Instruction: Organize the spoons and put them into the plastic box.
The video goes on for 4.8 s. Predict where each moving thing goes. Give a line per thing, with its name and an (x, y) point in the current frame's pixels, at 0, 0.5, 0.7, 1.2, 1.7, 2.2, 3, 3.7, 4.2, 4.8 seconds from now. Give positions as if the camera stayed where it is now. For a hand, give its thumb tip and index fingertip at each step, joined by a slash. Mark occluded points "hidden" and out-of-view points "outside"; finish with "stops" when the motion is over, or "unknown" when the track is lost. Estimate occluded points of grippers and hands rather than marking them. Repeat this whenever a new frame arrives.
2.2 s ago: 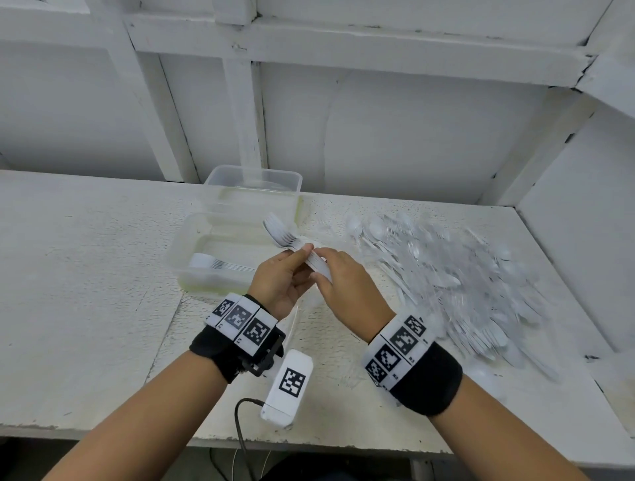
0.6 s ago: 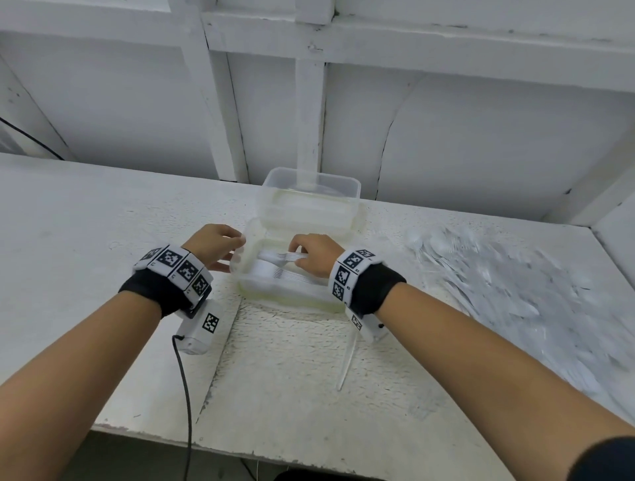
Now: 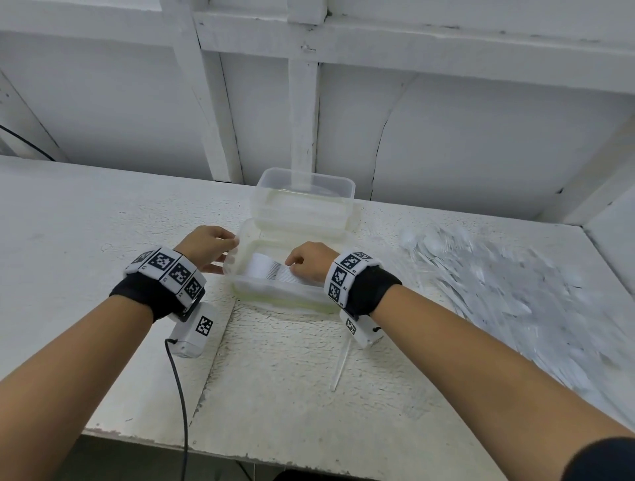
bunch of white plastic spoons: hidden hidden hidden hidden hidden (404, 225) (374, 230) (498, 354) (437, 318) (491, 358)
left hand: (238, 240)/(239, 243) (289, 197)/(292, 194) (394, 213)/(398, 215) (413, 227)/(409, 222) (408, 235)/(400, 237) (395, 197)/(391, 196) (377, 224)/(381, 215) (490, 357)/(478, 351) (432, 327)/(431, 312) (476, 367)/(492, 349)
right hand: (294, 263)/(287, 260) (337, 243)/(330, 234) (431, 239)/(422, 232) (489, 265)/(477, 263) (469, 278)/(458, 277) (410, 318)/(434, 320) (446, 312)/(442, 322) (538, 334)/(536, 332) (509, 336)/(508, 346) (527, 324)/(510, 329)

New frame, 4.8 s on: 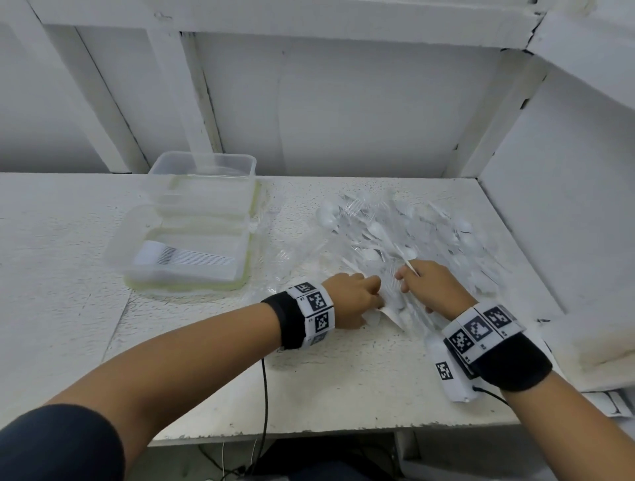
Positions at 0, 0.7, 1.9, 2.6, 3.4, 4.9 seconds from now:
bunch of white plastic spoons: (382, 305) (318, 228) (332, 244) (365, 275) (286, 236) (279, 247)
left hand: (368, 316)/(385, 298) (327, 202)/(334, 214) (333, 253)/(326, 260) (347, 275)/(347, 272) (295, 243)/(293, 247) (286, 250)/(294, 259)
right hand: (406, 269)/(395, 277) (382, 289)/(387, 303) (424, 224)/(412, 230) (417, 263)/(413, 257) (371, 288)/(378, 299) (320, 200)/(325, 192)

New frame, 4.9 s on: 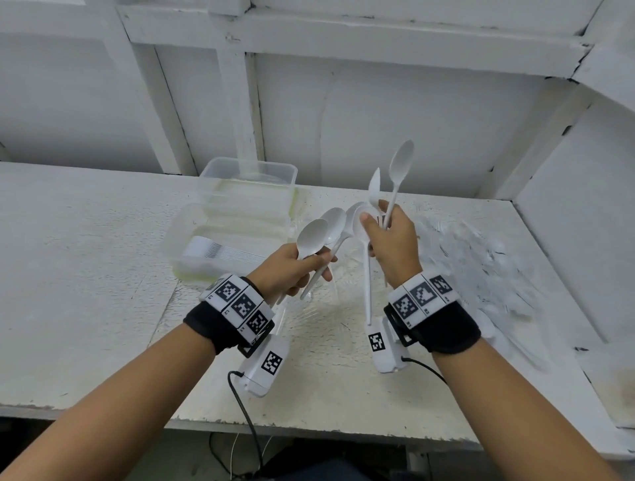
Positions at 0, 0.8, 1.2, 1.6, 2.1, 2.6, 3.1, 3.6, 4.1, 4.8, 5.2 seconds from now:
bunch of white plastic spoons: (322, 250) (341, 254) (335, 258) (336, 265) (323, 263) (331, 262) (325, 255) (325, 256) (317, 253) (288, 240) (258, 201)
left hand: (329, 253)/(335, 262) (328, 235)/(338, 263) (333, 241)/(347, 237) (336, 239)/(360, 249) (325, 256)/(336, 237) (332, 242)/(345, 247) (320, 228)/(332, 238) (314, 219)/(326, 233) (295, 207)/(311, 222) (271, 213)/(278, 224) (205, 199)/(209, 199)
right hand: (365, 209)/(370, 202) (347, 214)/(349, 230) (341, 217)/(344, 235) (331, 225)/(341, 225) (354, 232)/(353, 229) (338, 254)/(330, 249) (340, 255)/(334, 234) (335, 257)/(329, 229) (318, 265)/(314, 238) (293, 252)/(290, 231) (271, 208)/(264, 197)

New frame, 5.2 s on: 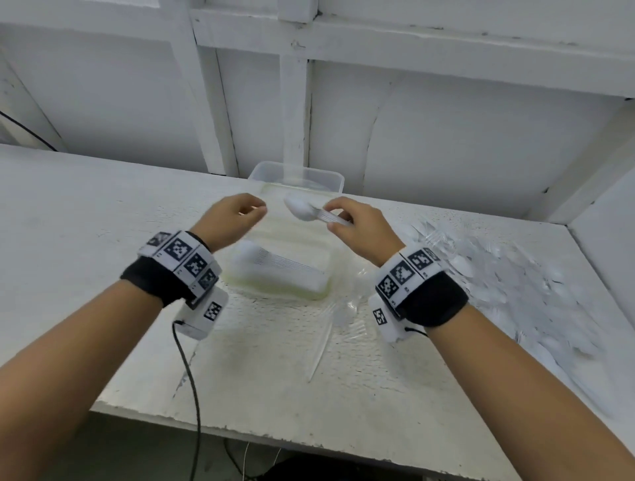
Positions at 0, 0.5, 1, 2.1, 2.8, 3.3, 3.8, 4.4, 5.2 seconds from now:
bunch of white plastic spoons: (317, 212) (278, 234) (277, 253) (288, 248) stops
bundle of white plastic spoons: hidden hidden hidden hidden (511, 392) (485, 353) (545, 297) (496, 329) (518, 322)
left hand: (264, 207)/(264, 206) (229, 227)/(231, 222) (228, 226)/(231, 221) (445, 307)/(445, 304) (443, 343)/(464, 329) (446, 349)/(444, 336) (439, 244)/(442, 250) (427, 232)/(431, 247) (450, 311)/(443, 325)
right hand: (329, 220)/(322, 209) (287, 236)/(281, 228) (279, 249)/(277, 247) (468, 325)/(456, 310) (543, 429)/(520, 401) (481, 355)/(474, 347) (542, 284)/(539, 292) (476, 334)/(482, 349) (506, 320)/(494, 322)

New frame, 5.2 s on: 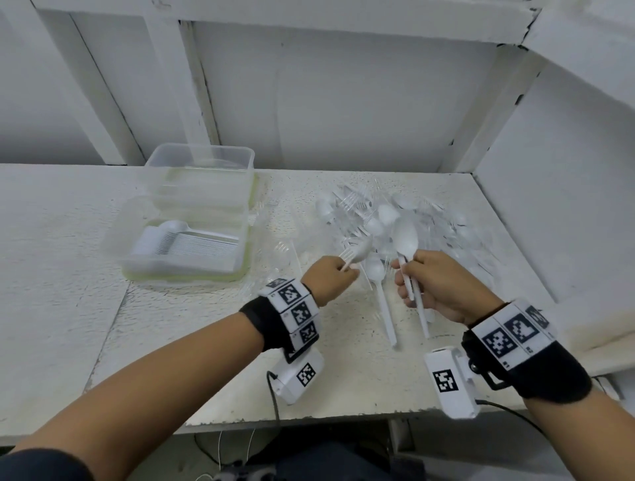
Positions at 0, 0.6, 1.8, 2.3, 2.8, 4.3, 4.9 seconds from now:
bundle of white plastic spoons: (411, 266) (423, 258) (415, 268) (422, 267) (383, 245) (326, 232) (313, 243)
left hand: (358, 267)/(351, 281) (372, 298)/(362, 298) (365, 296)/(347, 303) (360, 303)/(349, 310) (310, 250)/(318, 262) (297, 245)/(313, 265) (303, 247)/(311, 270)
right hand: (402, 266)/(391, 269) (410, 259)/(409, 273) (401, 269)/(408, 275) (417, 259)/(411, 279) (380, 250)/(375, 262) (328, 212)/(331, 227) (313, 228)/(317, 231)

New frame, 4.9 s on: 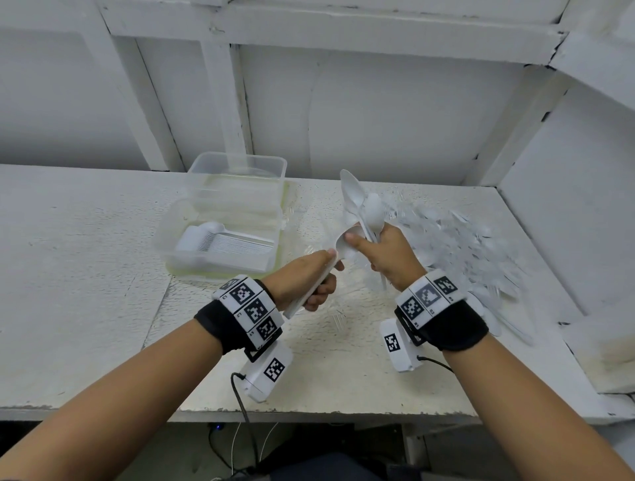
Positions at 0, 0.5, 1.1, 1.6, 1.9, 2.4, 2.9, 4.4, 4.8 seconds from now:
bundle of white plastic spoons: (345, 246) (340, 255) (332, 259) (327, 258) (324, 256) (325, 256) (325, 256) (278, 205) (261, 202)
left hand: (337, 249)/(343, 271) (341, 257)/(348, 268) (331, 244)/(344, 251) (329, 250)/(337, 253) (326, 243)/(330, 247) (328, 247)/(333, 249) (330, 246)/(327, 250) (216, 214)/(224, 217) (211, 218)/(212, 228)
right hand: (345, 232)/(349, 234) (344, 230)/(351, 219) (334, 242)/(339, 250) (335, 249)/(326, 238) (342, 249)/(333, 236) (330, 252)/(326, 230) (328, 226)/(321, 235) (292, 218)/(289, 209) (273, 210)/(272, 201)

